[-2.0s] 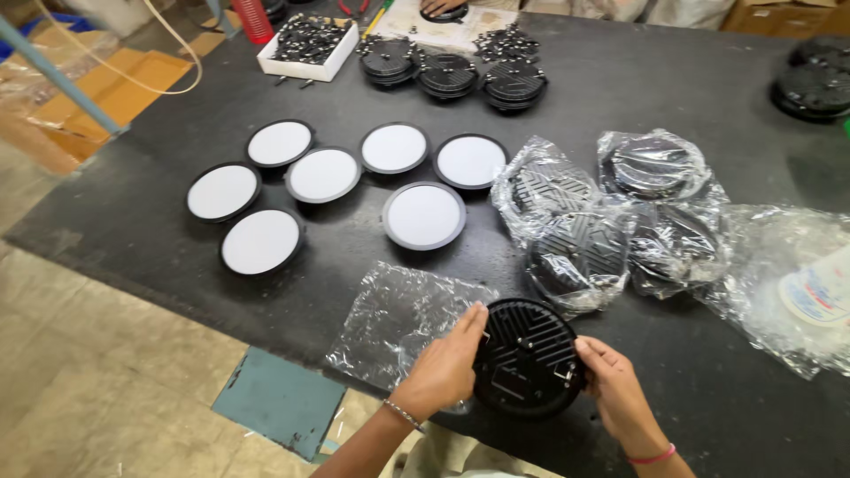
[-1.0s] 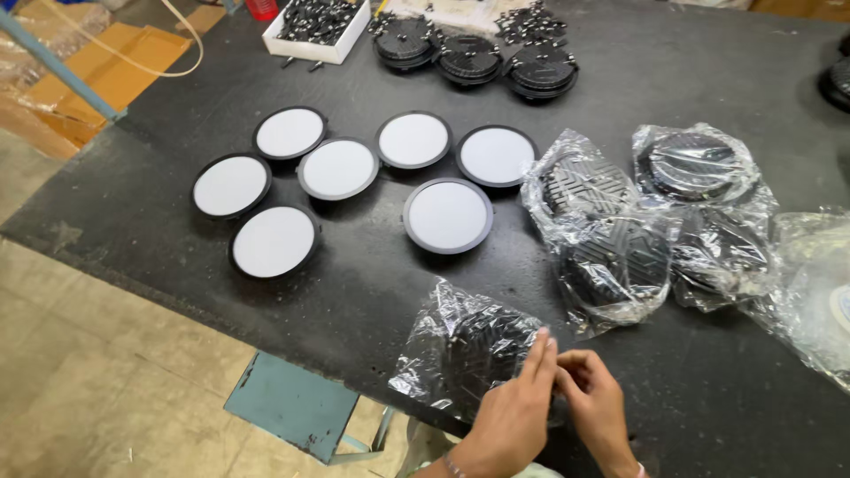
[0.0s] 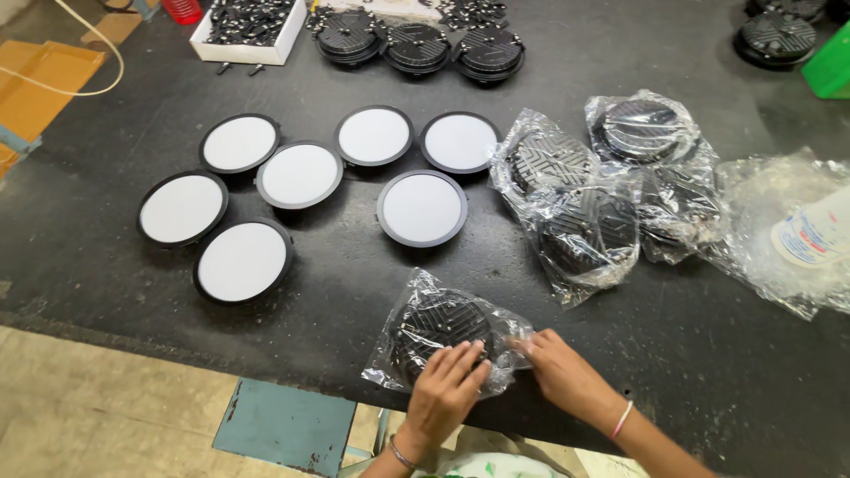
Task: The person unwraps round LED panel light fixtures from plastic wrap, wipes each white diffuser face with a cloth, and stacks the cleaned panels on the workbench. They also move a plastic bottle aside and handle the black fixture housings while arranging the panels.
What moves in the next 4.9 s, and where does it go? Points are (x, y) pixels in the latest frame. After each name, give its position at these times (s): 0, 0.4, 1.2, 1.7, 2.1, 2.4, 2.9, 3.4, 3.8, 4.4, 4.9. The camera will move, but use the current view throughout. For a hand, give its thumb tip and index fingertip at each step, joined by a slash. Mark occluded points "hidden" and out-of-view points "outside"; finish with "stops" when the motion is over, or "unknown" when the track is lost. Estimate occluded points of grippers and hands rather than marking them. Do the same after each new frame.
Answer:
round black LED panel with white face: (442, 339) (446, 335) (485, 385) (494, 393) (505, 391) (491, 393) (502, 388) (508, 387) (602, 200) (653, 168) (653, 168)
clear plastic bag: (446, 337) (460, 341) (484, 373) (492, 379) (501, 379) (489, 380) (502, 382) (506, 381) (602, 200) (653, 168) (653, 168)
white plastic bottle: (815, 231) (815, 231) (815, 231) (815, 231) (815, 231) (815, 231) (815, 231) (815, 231) (815, 231) (815, 231) (796, 223)
left hand: (477, 388)/(487, 364) (474, 367)/(481, 364) (447, 339)/(451, 343) (468, 348)/(462, 338) (493, 360)/(483, 344) (478, 357)/(459, 307) (460, 381)/(479, 358) (470, 386)/(466, 346) (419, 333)/(378, 289) (550, 354)/(542, 305) (714, 286)/(708, 280)
right hand: (532, 364)/(510, 343) (580, 350)/(562, 340) (504, 351)/(482, 335) (485, 356)/(477, 350) (486, 352)/(480, 349) (488, 354)/(486, 356) (488, 350)/(489, 351) (488, 375)/(477, 350) (645, 222)/(637, 224) (696, 214)/(718, 200) (772, 224)/outside

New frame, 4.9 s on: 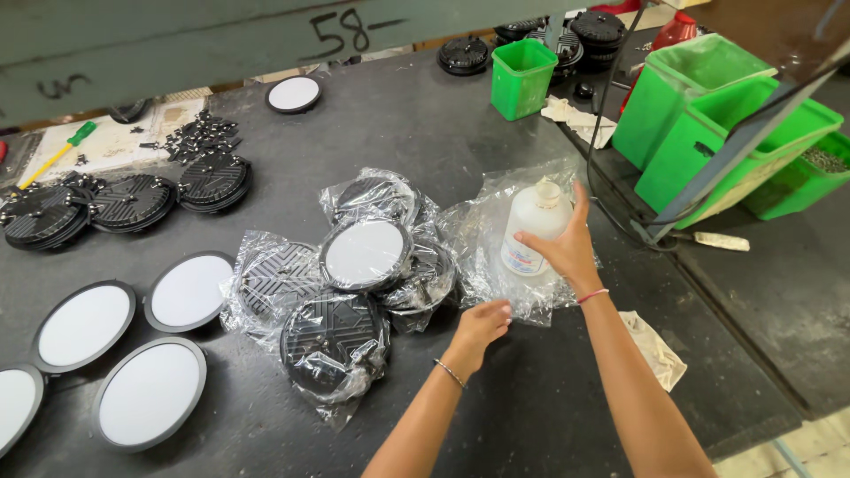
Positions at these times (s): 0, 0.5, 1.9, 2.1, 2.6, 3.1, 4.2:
round black LED panel with white face: (150, 393) (150, 393) (150, 393) (167, 392) (200, 369) (275, 468) outside
clear plastic bag: (502, 272) (499, 289) outside outside outside outside outside
white plastic bottle: (537, 230) (547, 224) (511, 264) stops
left hand: (512, 306)/(511, 298) (482, 362)/(472, 340) outside outside outside outside/(223, 438) outside/(310, 419)
right hand: (518, 240)/(579, 184) (533, 236)/(581, 188) outside (259, 388)/(228, 386) (251, 324)/(253, 318) (348, 379)/(348, 394) (362, 430)/(351, 421)

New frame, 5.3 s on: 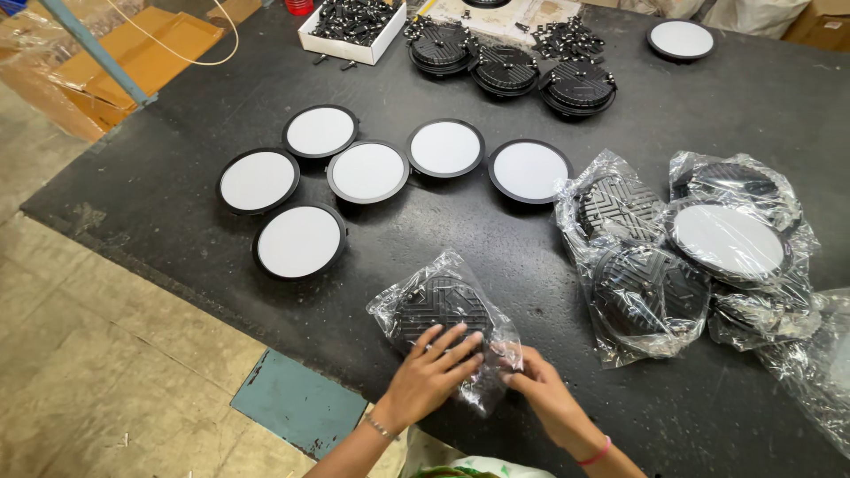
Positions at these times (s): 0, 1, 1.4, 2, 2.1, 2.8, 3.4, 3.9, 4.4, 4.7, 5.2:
round black LED panel with white face: (442, 323) (501, 416) (502, 422) (504, 423) (504, 423) (504, 430) (505, 430) (507, 427) (506, 431) (506, 433) (683, 235)
clear plastic bag: (445, 328) (500, 403) (500, 410) (504, 409) (504, 409) (505, 415) (503, 417) (507, 418) (507, 425) (503, 427) (678, 233)
left hand: (464, 378)/(477, 357) (480, 358)/(480, 361) (481, 376)/(479, 365) (482, 398)/(496, 370) (482, 392)/(489, 378) (483, 381)/(477, 377) (486, 372)/(488, 346) (488, 399)/(505, 385) (473, 413)/(493, 399) (455, 411)/(478, 389) (425, 341)/(423, 309)
right hand: (508, 379)/(496, 349) (513, 390)/(499, 374) (503, 398)/(498, 387) (510, 398)/(501, 386) (510, 399)/(507, 394) (511, 409)/(500, 394) (506, 403)/(506, 394) (503, 398)/(496, 386) (502, 398)/(496, 388) (502, 410)/(484, 385) (690, 291)/(700, 251)

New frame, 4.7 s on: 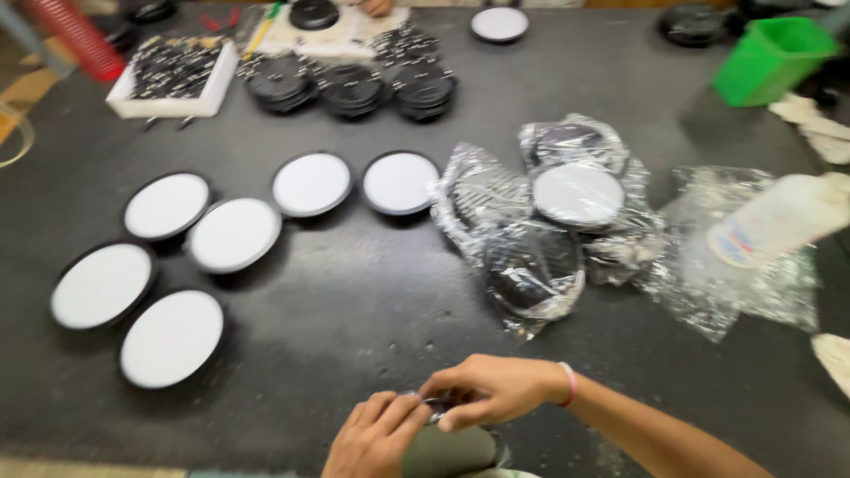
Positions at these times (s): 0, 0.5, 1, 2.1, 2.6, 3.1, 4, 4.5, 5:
round black LED panel with white face: (449, 445) (540, 206) (570, 192) (577, 193) stops
clear plastic bag: (446, 439) (537, 206) (570, 192) (577, 193) stops
round black LED panel with white face: (401, 183) (401, 183) (401, 183) (401, 183) (401, 183) (408, 178) (471, 356) (428, 370) (417, 352)
clear plastic bag: hidden hidden hidden (588, 348) (322, 362) (333, 341) (347, 360) (339, 352) (370, 354)
left hand: (409, 436)/(423, 405) (364, 376)/(353, 345) (482, 385)/(475, 349) (503, 352)/(520, 331) (287, 377)/(289, 365) (366, 369)/(378, 341) (420, 345)/(429, 305) (430, 356)/(426, 310) (467, 356)/(457, 308)
right hand: (444, 421)/(425, 402) (569, 249)/(564, 212) (580, 238)/(590, 209) (778, 210)/outside (468, 259)/(461, 243) (425, 200)/(421, 192) (502, 315)/(488, 317) (480, 351)/(463, 351) (484, 346)/(473, 337)

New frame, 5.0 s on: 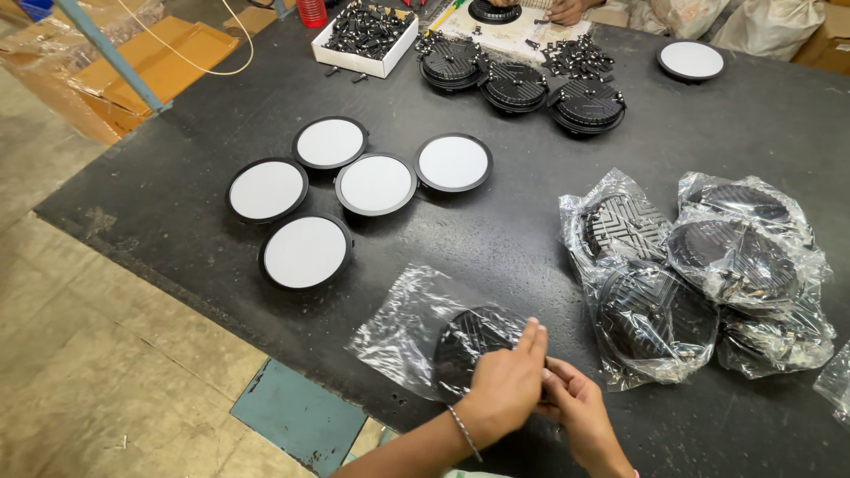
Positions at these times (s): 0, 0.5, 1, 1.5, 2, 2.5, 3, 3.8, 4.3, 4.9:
round black LED panel with white face: (486, 355) (477, 347) (486, 366) (505, 433) (503, 450) (511, 449) (506, 451) (531, 353) (591, 238) (647, 239)
clear plastic bag: (438, 337) (491, 355) (485, 346) (503, 415) (503, 434) (511, 438) (506, 443) (523, 349) (587, 232) (642, 234)
left hand: (532, 379)/(538, 329) (483, 440)/(504, 362) (470, 352)/(470, 330) (491, 396)/(491, 380) (492, 396)/(490, 381) (508, 402)/(496, 397) (474, 419)/(496, 406) (472, 364)/(458, 333) (541, 204)/(546, 203) (697, 323)/(710, 300)
right hand: (547, 378)/(536, 364) (530, 361)/(524, 353) (642, 322)/(608, 318) (524, 401)/(506, 379) (506, 404)/(507, 399) (502, 405)/(501, 395) (503, 406)/(506, 400) (593, 369)/(587, 354) (714, 422)/(686, 409) outside

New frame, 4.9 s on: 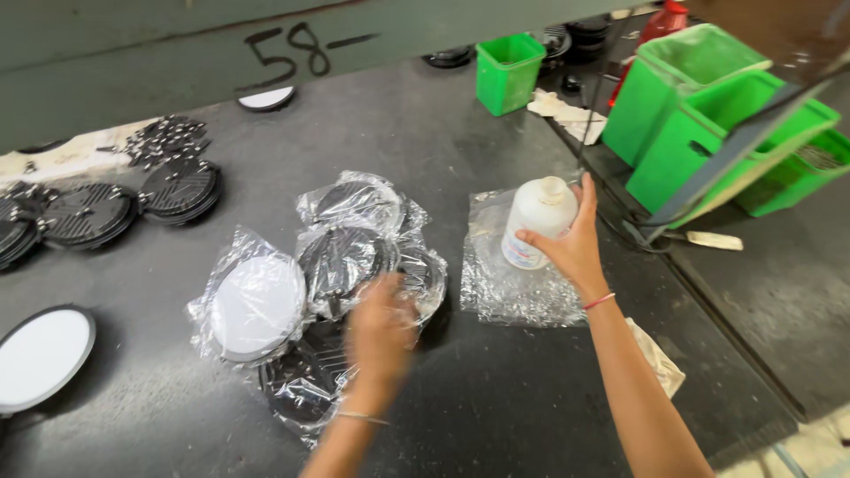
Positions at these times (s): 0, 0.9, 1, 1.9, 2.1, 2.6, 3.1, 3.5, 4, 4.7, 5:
clear plastic bag: hidden (335, 468) outside outside outside outside outside outside outside outside outside
white plastic bottle: (539, 223) (561, 212) hidden hidden hidden hidden hidden hidden hidden hidden hidden
left hand: (402, 309)/(397, 283) outside outside outside outside outside outside outside outside/(294, 457) outside outside
right hand: (523, 236)/(589, 177) (535, 216)/(561, 186) (485, 229)/(497, 204) outside outside (327, 380)/(317, 387) (369, 402)/(361, 397) (362, 417)/(354, 416) (346, 437)/(338, 434) (310, 454)/(309, 446) (324, 396)/(315, 395)

